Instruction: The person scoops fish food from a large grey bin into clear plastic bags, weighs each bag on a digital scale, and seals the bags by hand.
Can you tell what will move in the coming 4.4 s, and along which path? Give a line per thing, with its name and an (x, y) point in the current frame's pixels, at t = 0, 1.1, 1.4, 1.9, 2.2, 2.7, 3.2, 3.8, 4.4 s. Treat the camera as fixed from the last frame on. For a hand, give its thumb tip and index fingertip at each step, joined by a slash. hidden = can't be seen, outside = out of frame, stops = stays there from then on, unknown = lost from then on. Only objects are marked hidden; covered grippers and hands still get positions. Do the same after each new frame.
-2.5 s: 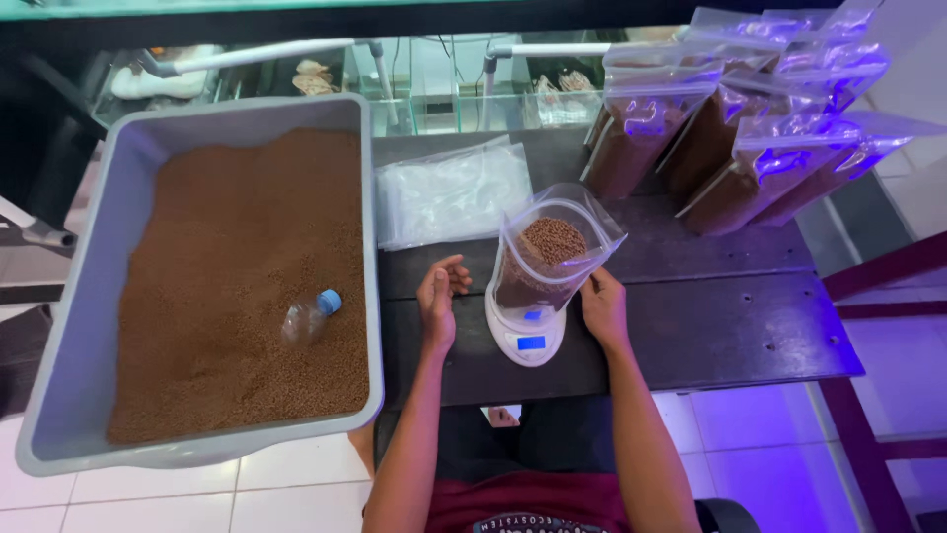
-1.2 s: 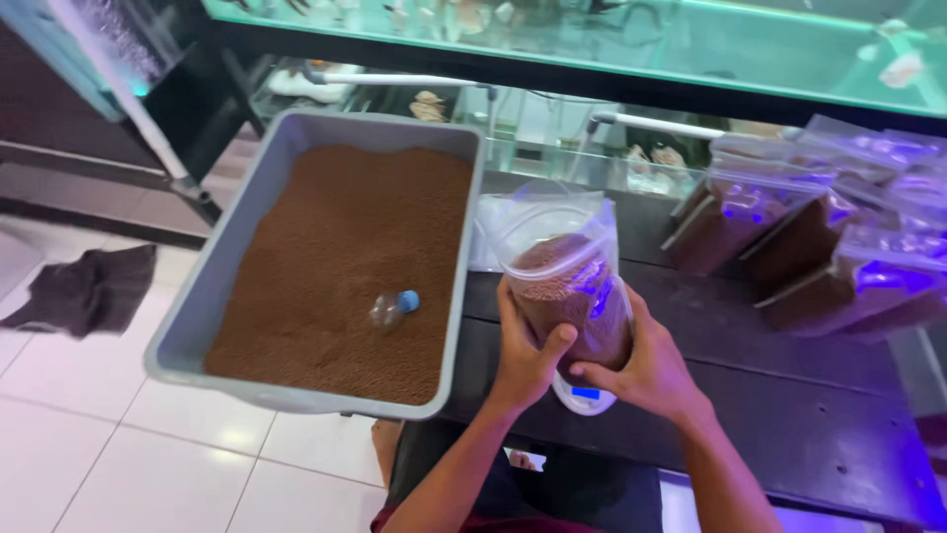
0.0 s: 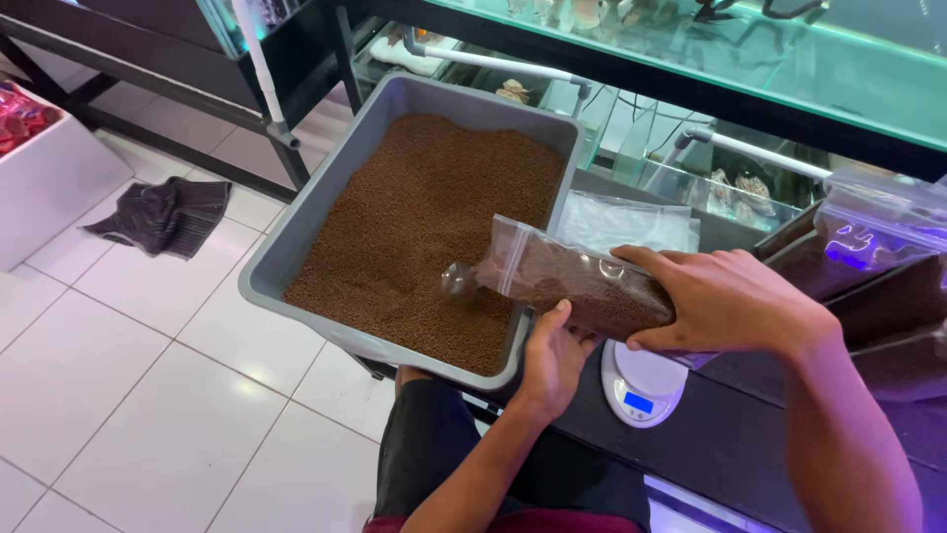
clear zip bag of fish food pellets: (589, 290) (662, 304) (695, 322) (693, 327) (681, 329) (681, 329) (681, 329) (681, 329) (669, 317)
left hand: (566, 306)/(579, 284) (668, 349)/(626, 265) (697, 365)/(672, 283) (640, 322)/(639, 276) (591, 306)/(608, 291) (599, 309)/(616, 299) (601, 310)/(618, 301) (620, 338)/(616, 283) (677, 358)/(650, 278)
right hand: (628, 345)/(618, 250) (618, 368)/(641, 323) (648, 377)/(678, 333) (756, 368)/(729, 317) (737, 364)/(723, 337) (718, 353)/(707, 339) (713, 355)/(702, 342) (699, 382)/(726, 327) (643, 378)/(687, 318)

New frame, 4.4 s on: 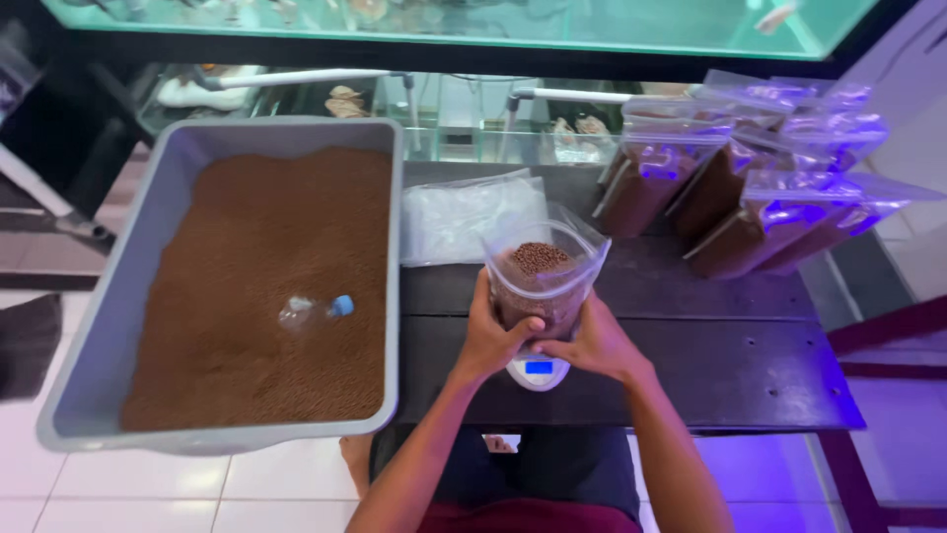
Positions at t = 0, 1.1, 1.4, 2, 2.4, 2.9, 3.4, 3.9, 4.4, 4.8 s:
clear zip bag of fish food pellets: (542, 283) (473, 297) (472, 298) (460, 304) (489, 290) (568, 284) (559, 292) stops
left hand: (551, 324)/(510, 254) (424, 322)/(466, 284) (426, 325)/(465, 286) (430, 326)/(430, 298) (502, 327)/(453, 280) (577, 331)/(537, 259) (482, 298)/(501, 258) (470, 302)/(494, 280) (484, 308)/(497, 281) (494, 316)/(497, 278)
right hand: (536, 349)/(556, 279) (479, 362)/(470, 270) (477, 362)/(466, 268) (478, 359)/(470, 274) (506, 355)/(508, 281) (557, 340)/(564, 294) (622, 305)/(594, 268) (584, 309)/(581, 294) (588, 308)/(580, 294) (602, 315)/(591, 277)

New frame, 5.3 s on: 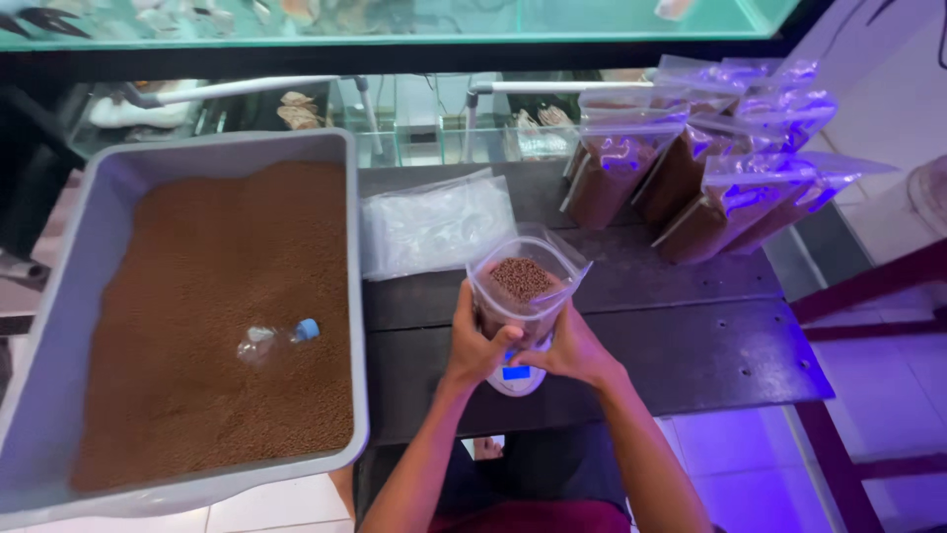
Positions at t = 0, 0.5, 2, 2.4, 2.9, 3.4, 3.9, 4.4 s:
clear zip bag of fish food pellets: (521, 293) (451, 319) (431, 324) (429, 324) (430, 323) (429, 321) (425, 324) (507, 287)
left hand: (524, 334)/(493, 264) (414, 351)/(433, 294) (369, 355)/(406, 297) (363, 354)/(403, 297) (365, 352)/(407, 295) (367, 350)/(407, 296) (376, 336)/(392, 300) (513, 317)/(476, 268)
right hand: (508, 364)/(540, 272) (477, 384)/(459, 280) (443, 389)/(427, 299) (439, 390)/(426, 297) (442, 390)/(426, 293) (445, 387)/(432, 296) (449, 378)/(439, 282) (511, 349)/(518, 277)

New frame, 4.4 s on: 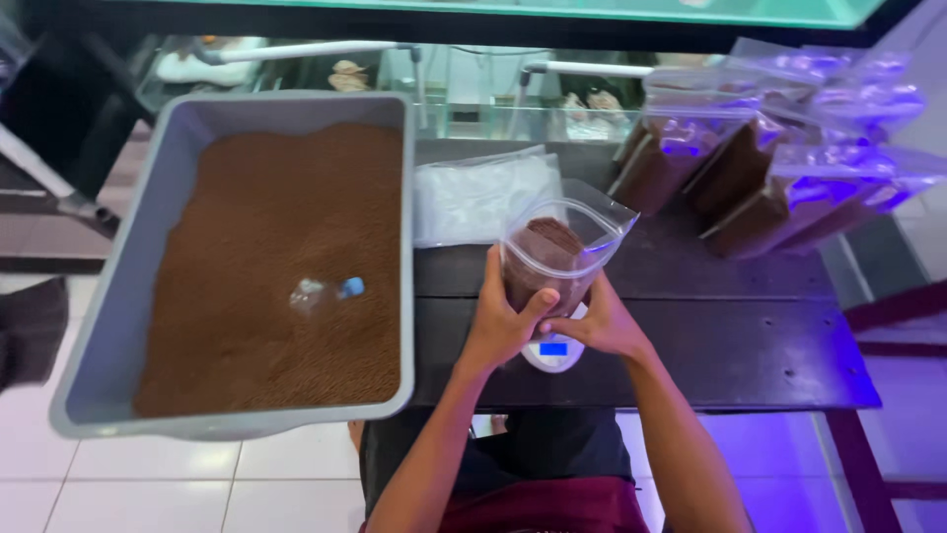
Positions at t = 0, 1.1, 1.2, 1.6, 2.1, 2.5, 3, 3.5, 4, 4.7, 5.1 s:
clear zip bag of fish food pellets: (552, 264) (565, 275) (565, 275) (565, 275) (565, 275) (565, 275) (573, 272) (682, 311) (676, 309) (690, 311) (684, 317)
left hand: (560, 292)/(524, 242) (489, 293)/(503, 262) (489, 291)/(503, 263) (488, 290)/(504, 264) (495, 291)/(506, 265) (518, 316)/(503, 259) (576, 326)/(559, 259) (664, 359)/(667, 277) (663, 353)/(669, 262) (685, 335)/(689, 259) (691, 322)/(692, 277)
right hand: (550, 327)/(563, 256) (612, 288)/(608, 267) (604, 291)/(603, 267) (597, 294)/(596, 272) (594, 295)/(592, 277) (592, 305)/(598, 268) (571, 324)/(589, 272) (653, 354)/(684, 296) (660, 361)/(699, 302) (705, 342)/(723, 281) (703, 337)/(720, 288)

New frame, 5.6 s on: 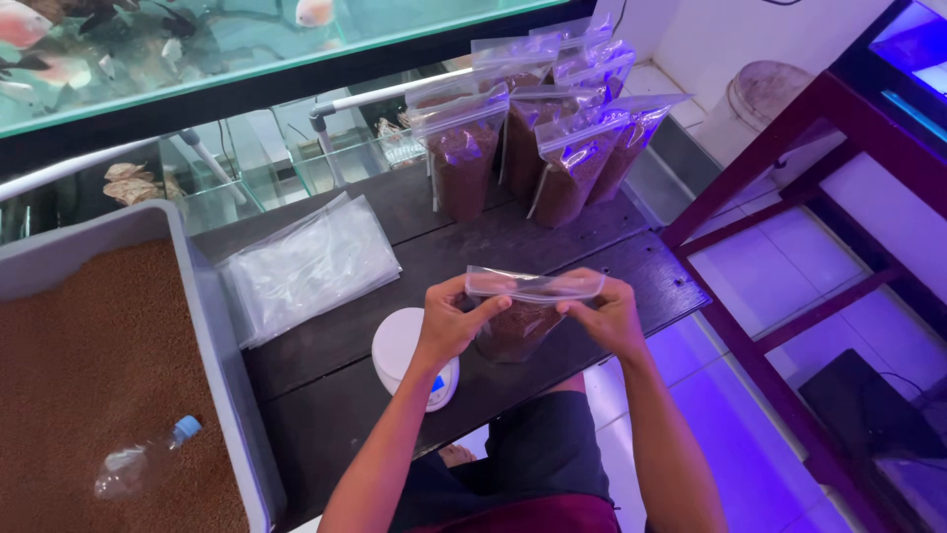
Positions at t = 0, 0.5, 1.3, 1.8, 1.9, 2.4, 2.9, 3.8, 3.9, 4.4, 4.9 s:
left hand: (517, 299)/(508, 283) (521, 302)/(516, 287) (522, 300)/(517, 295) (536, 311)/(506, 251) (535, 305)/(504, 248) (531, 303)/(513, 269) (508, 296)/(510, 294) (488, 292)/(495, 297) (488, 293)/(495, 298) (501, 299)/(498, 287) (526, 300)/(520, 295)
right hand: (552, 309)/(554, 291) (548, 299)/(551, 295) (544, 297)/(546, 296) (537, 304)/(542, 292) (536, 304)/(539, 295) (533, 301)/(541, 296) (544, 299)/(546, 296) (561, 296)/(564, 295) (560, 298)/(563, 296) (574, 296)/(577, 299) (541, 303)/(544, 296)

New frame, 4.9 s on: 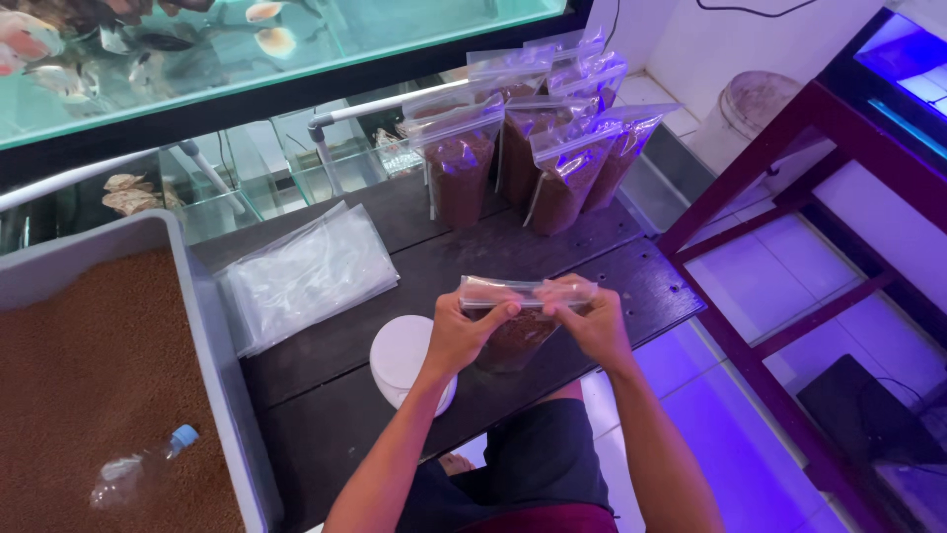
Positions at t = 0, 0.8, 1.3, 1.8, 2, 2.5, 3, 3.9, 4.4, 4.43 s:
clear zip bag of fish food pellets: (519, 324) (517, 326) (516, 321) (481, 243) (480, 207) (498, 200) stops
left hand: (524, 306)/(518, 301) (480, 300)/(498, 296) (529, 361)/(488, 303) (507, 282)/(458, 258) (507, 242)/(458, 219) (516, 229)/(468, 199) (515, 231)/(467, 198) (512, 228)/(468, 195) (440, 258)/(416, 238) (428, 262)/(405, 244)
right hand: (539, 309)/(542, 301) (562, 299)/(556, 300) (508, 377)/(535, 310) (503, 297)/(515, 225) (490, 264)/(504, 201) (500, 247)/(520, 200) (506, 243)/(525, 200) (506, 235)/(525, 202) (492, 263)/(497, 248) (481, 265)/(485, 249)

